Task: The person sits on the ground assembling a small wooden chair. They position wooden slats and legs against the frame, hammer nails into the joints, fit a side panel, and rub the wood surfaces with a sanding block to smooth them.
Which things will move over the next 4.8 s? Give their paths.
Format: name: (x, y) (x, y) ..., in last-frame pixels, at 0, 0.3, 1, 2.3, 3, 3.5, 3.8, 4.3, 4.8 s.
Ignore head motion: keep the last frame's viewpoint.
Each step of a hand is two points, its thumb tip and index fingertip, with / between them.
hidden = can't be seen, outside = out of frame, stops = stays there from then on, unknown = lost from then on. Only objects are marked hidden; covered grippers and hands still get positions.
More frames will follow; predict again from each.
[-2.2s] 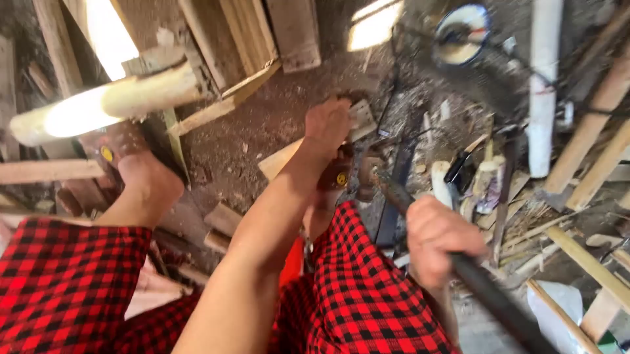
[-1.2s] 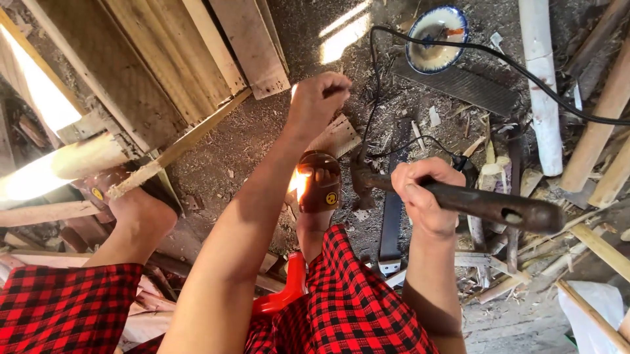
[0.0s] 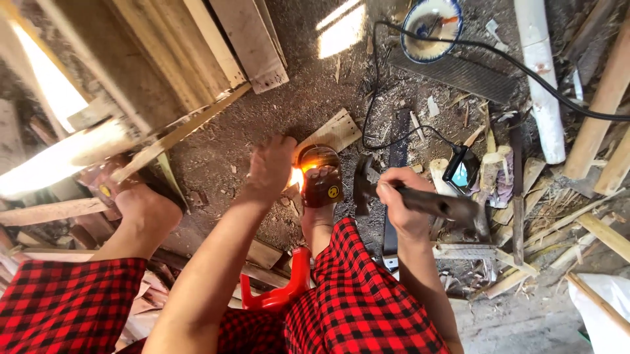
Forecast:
flat pale wooden plank: (317, 148) (301, 150) outside hidden hidden hidden hidden hidden hidden
left hand: (289, 149)/(291, 148) (295, 165)/(292, 156) (145, 317)/(144, 279) unknown
right hand: (382, 184)/(382, 182) (373, 188)/(371, 184) (443, 243)/(463, 221) unknown

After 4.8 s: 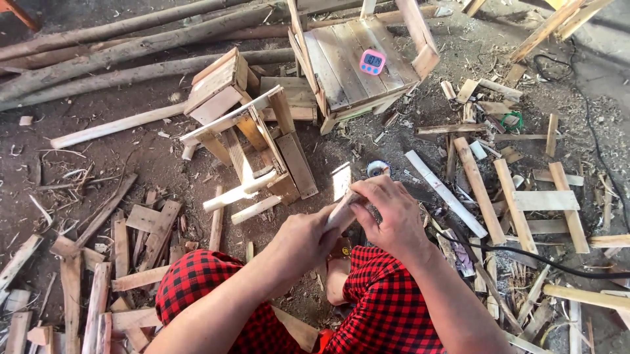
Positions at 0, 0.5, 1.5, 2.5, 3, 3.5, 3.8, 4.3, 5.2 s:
flat pale wooden plank: (330, 226) (321, 238) (312, 266) (222, 289) (221, 305) (220, 317) (264, 236) (369, 211) (343, 203)
small wooden chair frame: (252, 149) (252, 149) (252, 149) (252, 149) (252, 149) (252, 149) (252, 149) (277, 150) (276, 187)
left hand: (340, 240)/(343, 219) (329, 240)/(331, 217) (338, 245)/(339, 227) (219, 299)/(217, 286) unknown
right hand: (350, 203)/(350, 185) (349, 205)/(345, 188) (359, 190)/(357, 188) (388, 242)/(383, 239) (367, 260)/(365, 258) (368, 235)/(368, 227) (326, 257)/(318, 244) (359, 246)/(358, 226) (338, 217)/(319, 222)

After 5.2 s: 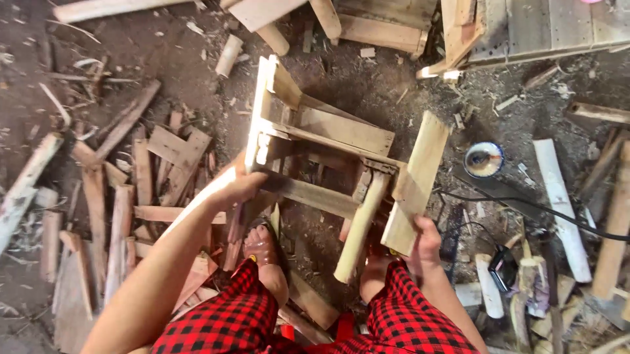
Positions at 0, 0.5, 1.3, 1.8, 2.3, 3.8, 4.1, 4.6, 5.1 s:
flat pale wooden plank: (416, 183) (480, 184) (333, 207) (323, 169) (323, 166) (334, 196) (328, 192) (324, 199) (327, 198)
small wooden chair frame: (320, 157) (343, 172) (321, 160) (314, 148) (323, 160) stops
left hand: (276, 182)/(268, 161) (296, 218)/(292, 208) (254, 168)/(257, 168) (252, 177)/(247, 141) (260, 182)/(260, 143) (269, 204)/(266, 149) (258, 203)/(261, 145) (255, 209)/(259, 158) (259, 211)/(261, 159)
right hand: (405, 212)/(371, 194) (451, 241)/(439, 203) (382, 224)/(363, 195) (396, 198)/(396, 160) (385, 203)/(392, 173) (396, 233)/(408, 190) (397, 233)/(415, 187) (385, 233)/(412, 193) (392, 230)/(415, 191)

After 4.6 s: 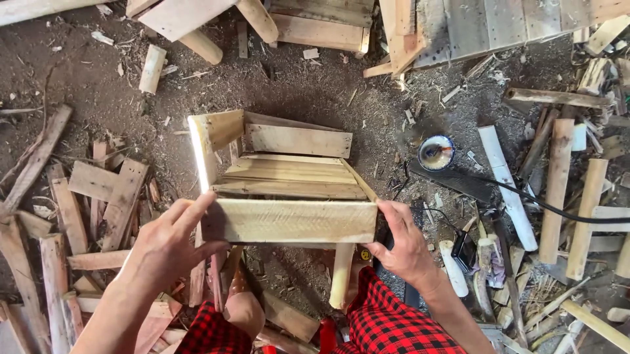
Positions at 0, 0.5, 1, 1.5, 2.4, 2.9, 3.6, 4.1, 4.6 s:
flat pale wooden plank: (292, 220) (296, 220) (296, 217) (304, 219) (295, 210) (283, 207) (289, 211) (286, 209) (287, 214)
left hand: (219, 244)/(212, 190) (224, 245)/(215, 191) (227, 240)/(215, 186) (224, 243)/(215, 197) (228, 237)/(214, 183) (210, 234)/(204, 171) (324, 242)/(331, 173) (318, 241)/(324, 185) (325, 241)/(320, 190)
right hand: (359, 242)/(379, 199) (365, 238)/(383, 198) (366, 243)/(378, 195) (374, 246)/(378, 201) (357, 242)/(374, 191) (371, 237)/(385, 189) (365, 177)/(352, 159) (365, 176)/(345, 169) (364, 206)/(346, 189)

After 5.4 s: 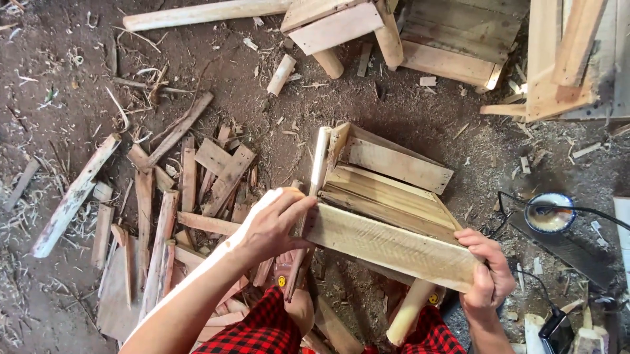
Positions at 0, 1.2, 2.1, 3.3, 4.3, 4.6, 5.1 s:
flat pale wooden plank: (392, 247) (391, 236) (363, 223) (362, 224) (361, 213) (359, 209) (350, 204)
small wooden chair frame: (379, 202) (379, 202) (403, 206) (391, 215) (401, 205) stops
left hand: (313, 244)/(317, 199) (307, 230)/(331, 170) (336, 169)/(355, 145) (360, 224)/(362, 178) (356, 223)/(353, 176) (353, 215)/(352, 171) (347, 215)/(343, 171)
right hand: (477, 269)/(469, 251) (483, 263)/(468, 248) (426, 283)/(414, 271) (378, 272)/(372, 240) (402, 256)/(393, 242) (402, 262)/(394, 248) (407, 260)/(400, 244)

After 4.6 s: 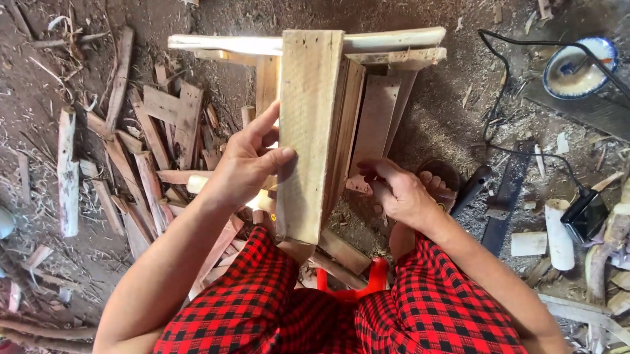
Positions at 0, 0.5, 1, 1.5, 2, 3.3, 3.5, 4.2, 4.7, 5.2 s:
left hand: (290, 148)/(278, 94) (283, 150)/(266, 98) (285, 150)/(267, 97) (284, 152)/(268, 99) (314, 234)/(321, 186) (302, 259)/(303, 186) (281, 223)/(275, 177) (270, 205)/(271, 174) (284, 200)/(279, 166) outside
right hand: (373, 183)/(361, 170) (377, 180)/(367, 164) (376, 183)/(368, 169) (375, 186)/(369, 173) (377, 184)/(367, 172) (478, 113)/(468, 104) (476, 97)/(465, 93) (475, 97)/(470, 97) (508, 116)/(500, 106) outside

